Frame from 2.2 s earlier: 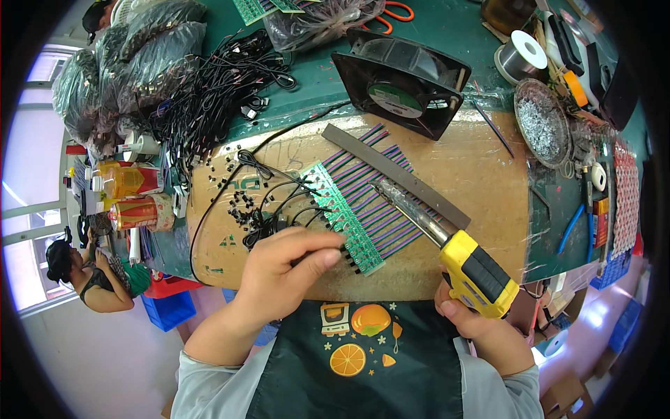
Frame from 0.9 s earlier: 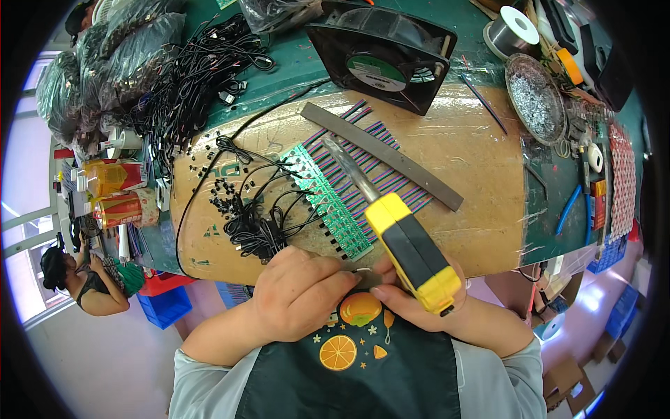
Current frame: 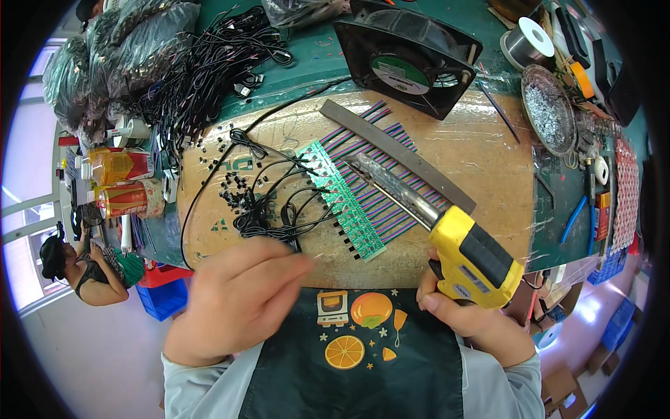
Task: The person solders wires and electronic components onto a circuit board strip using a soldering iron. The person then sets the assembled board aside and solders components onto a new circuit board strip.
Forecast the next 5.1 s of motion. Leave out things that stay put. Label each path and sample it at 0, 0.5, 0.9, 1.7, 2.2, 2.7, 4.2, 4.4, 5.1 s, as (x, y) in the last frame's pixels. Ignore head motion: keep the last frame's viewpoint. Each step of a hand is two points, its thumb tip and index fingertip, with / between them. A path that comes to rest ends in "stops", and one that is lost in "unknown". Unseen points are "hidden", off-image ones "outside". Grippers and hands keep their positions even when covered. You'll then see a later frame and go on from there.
yellow soldering gun: (459, 239) (447, 274) (444, 275) (441, 278) (441, 277) (450, 278) (455, 284) (454, 281) (477, 248)
left hand: (291, 274)/(301, 260) (334, 230)/(342, 222) (333, 229)/(341, 220) (330, 225)/(341, 216) stops
right hand: (420, 308)/(424, 252) (418, 325)/(424, 313) (421, 321)/(423, 288) (423, 321)/(428, 292) (423, 320)/(426, 292) (427, 319)/(433, 312) (432, 324)/(439, 322) (431, 323)/(439, 321) (450, 299)/(451, 255)

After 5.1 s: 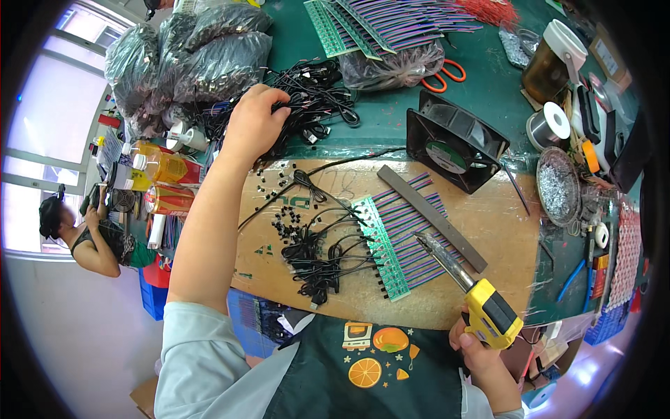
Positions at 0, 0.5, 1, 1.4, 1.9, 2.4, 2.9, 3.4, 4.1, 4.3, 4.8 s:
yellow soldering gun: (484, 300) (481, 296) (481, 300) (436, 271) (419, 285) (465, 302) (461, 328) (462, 329) (462, 326) (467, 326) (466, 331)
bundled black USB cable: (283, 107) (271, 111) (254, 148) (329, 267) (322, 280) hidden hidden hidden hidden hidden hidden
left hand: (282, 107)/(281, 99) (274, 104)/(274, 96) (255, 117)/(255, 111) (383, 313)/(388, 310) (392, 327)/(397, 319) (364, 277)/(372, 272) (372, 277)/(380, 270) stops
right hand: (455, 340)/(461, 305) (454, 337)/(460, 304) (450, 340)/(457, 316) (412, 326)/(419, 293) (406, 334)/(412, 298) (430, 347)/(437, 339) (436, 362)/(445, 360) (439, 359)/(444, 348) (438, 360)/(443, 333) (440, 361)/(446, 333) (441, 364)/(447, 335)

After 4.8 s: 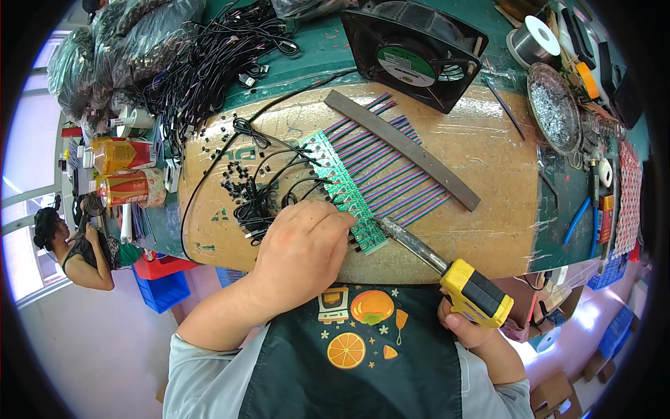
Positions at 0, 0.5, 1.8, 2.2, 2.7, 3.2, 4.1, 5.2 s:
yellow soldering gun: (463, 282) (458, 280) (483, 260) (487, 248) (486, 247) (483, 246) hidden (478, 270)
bundled black USB cable: hidden (263, 253) (297, 266) (297, 266) (297, 266) (297, 266) (297, 266) hidden
bundled black USB cable: hidden hidden hidden (217, 41) (165, 48) (164, 73) (144, 138) (303, 238)
left hand: (340, 230)/(348, 221) (344, 235)/(353, 224) (250, 122)/(249, 115) (212, 38)/(207, 32) (130, 25)/(123, 31) (138, 44)/(128, 43) (108, 82)/(115, 69) (330, 243)/(318, 200)
right hand: (439, 322)/(442, 288) (435, 320)/(439, 292) (451, 300)/(457, 285) (455, 297)/(457, 251) stops

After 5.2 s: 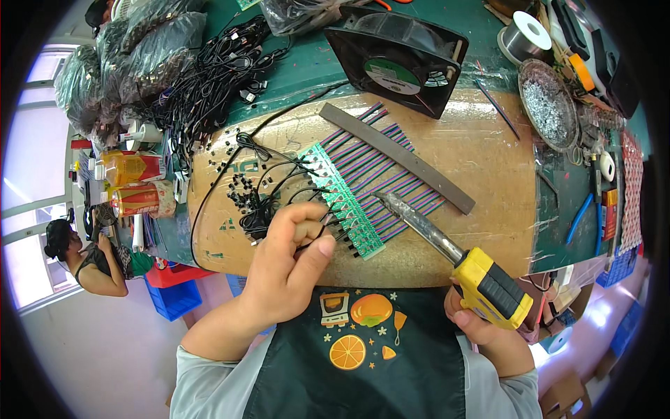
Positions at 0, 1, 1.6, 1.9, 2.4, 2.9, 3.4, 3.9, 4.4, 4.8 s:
yellow soldering gun: (478, 272) (457, 289) (467, 291) (468, 293) (466, 294) (467, 292) (462, 292) (459, 293) (458, 292) (470, 293)
bundled black USB cable: (305, 244) (273, 236) (273, 238) (271, 238) (277, 239) stops
left hand: (330, 249)/(318, 208) (339, 246)/(354, 232) (342, 246)/(355, 233) (344, 242)/(353, 231) (348, 241)/(356, 228) (346, 239)/(359, 227) (339, 249)/(359, 234) (342, 249)/(361, 233) stops
right hand: (445, 317)/(450, 309) (437, 327)/(438, 308) (442, 327)/(451, 327) (443, 328)/(451, 328) (442, 328)/(450, 328) (443, 328)/(453, 328) (443, 325)/(446, 321) (439, 326)/(444, 319) (437, 326)/(442, 320) (445, 326)/(452, 327)

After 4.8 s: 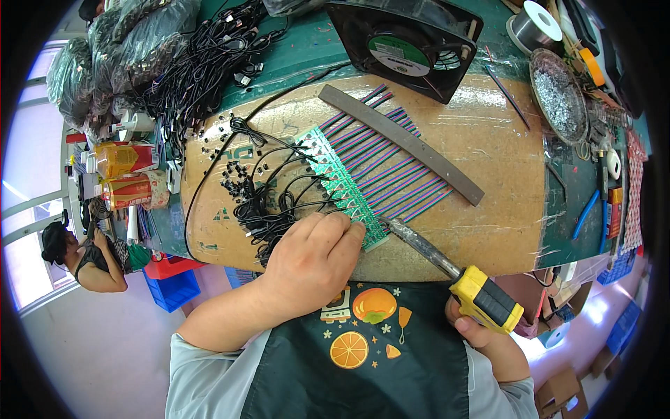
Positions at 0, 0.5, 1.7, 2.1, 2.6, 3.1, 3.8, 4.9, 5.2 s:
yellow soldering gun: (473, 287) (497, 269) (485, 259) (482, 263) (481, 260) (484, 259) (467, 292) (470, 288) (474, 287)
bundled black USB cable: (274, 230) (254, 236) (254, 236) hidden hidden hidden hidden hidden hidden
bundled black USB cable: hidden hidden (160, 182) (287, 260) (311, 244) (301, 231) (268, 238) stops
left hand: (344, 245)/(360, 225) (349, 239)/(359, 221) (67, 153)/(71, 126) (327, 264)/(328, 257) (355, 246)/(355, 223) (328, 231)/(329, 213) (347, 244)/(361, 234) (348, 239)/(360, 231) (349, 238)/(359, 231)
right hand: (448, 321)/(455, 321) (461, 310)/(469, 294) (453, 298)/(458, 290) (446, 306)/(458, 300) (444, 304)/(455, 300) (448, 301)/(455, 289) (445, 324)/(452, 322) (448, 323)/(455, 322) (450, 322)/(457, 322)

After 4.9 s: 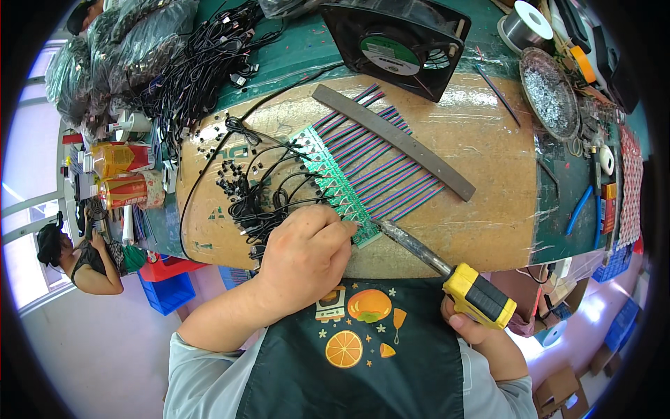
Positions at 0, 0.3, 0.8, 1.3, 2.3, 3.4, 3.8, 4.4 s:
yellow soldering gun: (465, 285) (468, 284) (468, 287) (460, 289) (459, 287) (469, 290) (595, 256) (541, 238)
bundled black USB cable: (260, 239) (259, 239) (261, 238) (264, 239) (267, 240) (268, 239) (263, 243) (277, 250)
left hand: (342, 236)/(353, 228) (342, 235)/(352, 227) (344, 240)/(353, 228) (343, 245)/(355, 232) (346, 244)/(358, 234) (347, 245)/(360, 233) (337, 248)/(353, 236) (216, 97)/(214, 92)
right hand: (443, 321)/(450, 319) (445, 320)/(452, 319) (444, 322)/(452, 320) (440, 322)/(446, 315) (439, 319)/(445, 314) (444, 322)/(452, 320) (551, 281)/(568, 227) (509, 277)/(511, 224)

